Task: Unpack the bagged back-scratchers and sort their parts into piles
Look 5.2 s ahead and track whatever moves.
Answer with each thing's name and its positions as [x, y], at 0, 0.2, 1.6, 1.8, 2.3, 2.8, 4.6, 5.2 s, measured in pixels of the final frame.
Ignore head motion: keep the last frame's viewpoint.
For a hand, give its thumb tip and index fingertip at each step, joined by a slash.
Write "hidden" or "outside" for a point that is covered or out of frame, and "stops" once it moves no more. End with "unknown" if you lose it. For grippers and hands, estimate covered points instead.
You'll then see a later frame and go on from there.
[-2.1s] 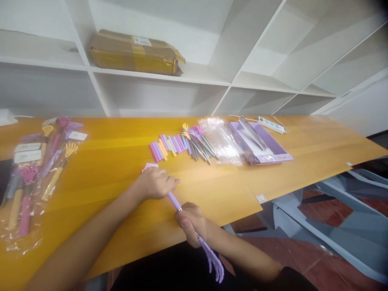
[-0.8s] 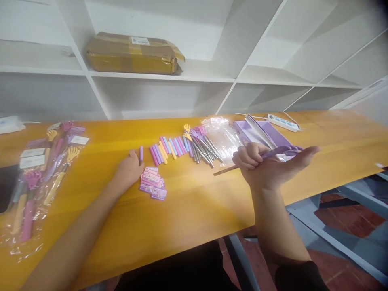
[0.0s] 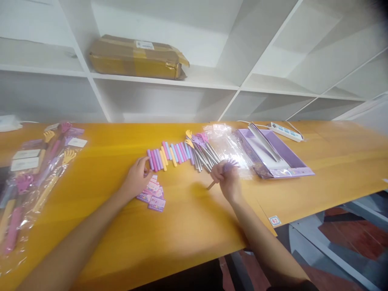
yellow back-scratcher with metal shaft: [62, 169] [62, 169] [99, 192] [120, 225] [128, 221] [127, 226] [166, 194] [172, 182]
yellow handle grip: [48, 190] [48, 190] [80, 225] [103, 251] [106, 249] [108, 248] [160, 208] [163, 199]
clear plastic bag: [58, 175] [58, 175] [94, 200] [113, 235] [124, 226] [125, 233] [252, 83] [230, 141]
purple label card: [77, 142] [77, 142] [123, 146] [144, 167] [149, 178] [155, 179] [148, 186] hidden
left hand: [150, 169]/[151, 158] [150, 171]/[152, 159] [120, 149]/[127, 162] [149, 176]/[143, 203] [154, 200]/[150, 208] [154, 204]/[148, 214] [168, 225]/[164, 222] [168, 191]/[166, 205]

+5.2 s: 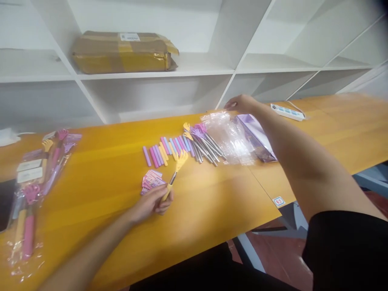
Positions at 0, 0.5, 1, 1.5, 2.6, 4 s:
yellow back-scratcher with metal shaft: [173, 177] [176, 182] [178, 222] [184, 250] [253, 264] [207, 142]
yellow handle grip: [166, 194] [167, 191] [164, 210] [166, 220] [113, 155] [143, 161]
clear plastic bag: [227, 129] [228, 138] hidden hidden hidden hidden
purple back-scratcher with metal shaft: [62, 158] [62, 158] [62, 158] [62, 158] [62, 158] [69, 180]
clear plastic bag: [59, 163] [59, 163] [59, 163] [59, 163] [59, 163] [71, 179]
purple label card: [74, 138] [74, 138] [74, 138] [74, 138] [74, 138] [93, 147]
left hand: [170, 187]/[170, 200] [173, 198]/[168, 203] [166, 197]/[162, 205] [173, 203]/[163, 214] [117, 154]/[115, 159] [88, 167]/[85, 165]
right hand: [230, 108]/[226, 106] [181, 196]/[178, 190] [170, 215]/[163, 216] [166, 251]/[172, 262] [244, 271]/[223, 263] [213, 140]/[210, 142]

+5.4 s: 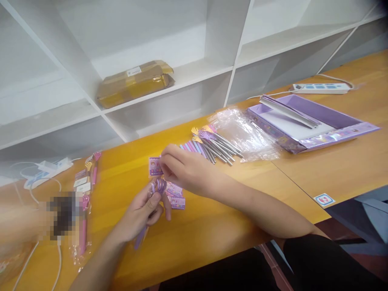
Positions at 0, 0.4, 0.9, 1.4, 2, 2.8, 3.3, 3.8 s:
purple back-scratcher with metal shaft: [151, 209] [153, 199] [156, 188] [152, 195] [130, 212] [191, 192] [182, 179] [183, 248]
purple handle grip: [141, 237] [145, 228] [148, 215] [140, 217] [135, 239] [180, 205] [176, 191] hidden
clear plastic bag: [149, 216] [150, 201] [154, 187] [151, 194] [138, 217] [219, 145] [237, 129] [227, 143]
purple label card: [156, 167] [159, 166] [165, 166] [169, 164] [161, 165] [165, 188] hidden hidden
left hand: [158, 193]/[167, 189] [155, 189]/[166, 201] [159, 188]/[169, 196] [163, 191]/[172, 194] [163, 186]/[175, 193] [190, 206]/[191, 220] [185, 195]/[189, 202] unknown
right hand: [165, 167]/[165, 174] [166, 162]/[163, 158] [172, 155]/[165, 157] [170, 153]/[173, 159] [156, 161]/[165, 167] unknown

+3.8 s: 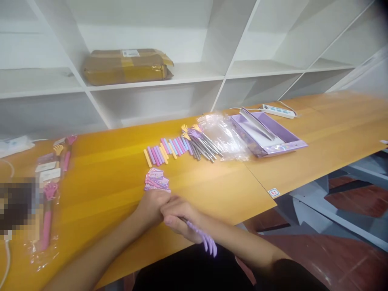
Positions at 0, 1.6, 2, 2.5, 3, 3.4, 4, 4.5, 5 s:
purple back-scratcher with metal shaft: [183, 220] [222, 263] [233, 150] [205, 144] hidden hidden hidden hidden hidden
purple handle grip: hidden [122, 167] [132, 159] [146, 157] [146, 153] stops
pink back-scratcher with metal shaft: [69, 149] [69, 149] [69, 149] [69, 149] [69, 149] [69, 149] [68, 157] [89, 159] [110, 166]
clear plastic bag: [68, 154] [68, 154] [68, 154] [68, 154] [68, 154] [68, 154] [67, 161] [87, 161] [108, 171]
purple label card: hidden hidden hidden hidden hidden hidden hidden [100, 139] [119, 141]
right hand: [164, 227]/[180, 227] [214, 261]/[220, 267] [218, 146]/[219, 152] [195, 145]/[199, 141] [187, 161]/[187, 161] [205, 144]/[205, 142] [204, 143]/[205, 142] [204, 144]/[204, 146] [200, 143]/[197, 143]

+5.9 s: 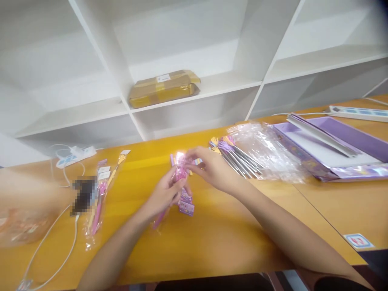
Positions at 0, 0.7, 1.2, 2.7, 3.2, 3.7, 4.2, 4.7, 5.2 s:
pink back-scratcher with metal shaft: [172, 194] [175, 198] [179, 200] [176, 196] [206, 206] [210, 195] [203, 199] [214, 270] hidden
pink handle grip: [159, 218] [160, 221] [166, 220] [167, 223] [200, 219] [197, 220] [192, 204] [197, 228] [147, 161]
clear plastic bag: [169, 200] [174, 202] [178, 205] [175, 203] [245, 128] [296, 117] [281, 147] hidden hidden
purple label card: [182, 158] [189, 166] [192, 167] [189, 198] hidden hidden hidden hidden hidden
left hand: [188, 177]/[188, 170] [191, 186]/[189, 192] [189, 186]/[187, 191] [187, 181]/[186, 186] [209, 226]/[207, 227] [208, 209]/[215, 211] [198, 208]/[195, 209] [205, 214]/[196, 220] [153, 164]/[149, 162]
right hand: [185, 164]/[186, 161] [195, 168]/[195, 167] [201, 154]/[199, 158] [190, 179]/[186, 177] [273, 84]/[266, 113] [275, 93]/[283, 102] [201, 216]/[199, 212] [193, 248]/[205, 258] unknown

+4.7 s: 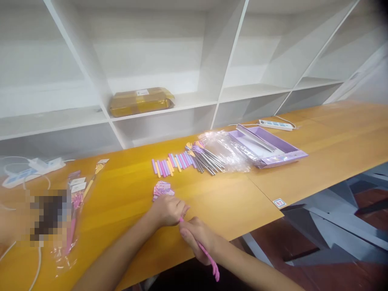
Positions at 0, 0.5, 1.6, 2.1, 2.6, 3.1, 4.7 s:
pink back-scratcher with metal shaft: [195, 239] hidden [205, 157] hidden hidden hidden hidden
pink handle grip: [181, 220] [129, 168] [150, 176] stops
yellow back-scratcher with metal shaft: [93, 179] [93, 179] [98, 182] [148, 189] [144, 195] [143, 199] [175, 183]
clear plastic bag: [91, 184] [91, 184] [98, 183] [147, 194] [141, 203] [137, 215] [238, 137]
purple label card: [103, 161] [103, 161] [113, 162] [167, 159] [159, 160] [162, 162] [161, 185]
left hand: [186, 205]/[179, 213] [136, 170]/[132, 168] [104, 178]/[100, 176] [155, 174]/[155, 179] [160, 178]/[158, 168] [161, 178]/[161, 170] [176, 194]/[177, 193]

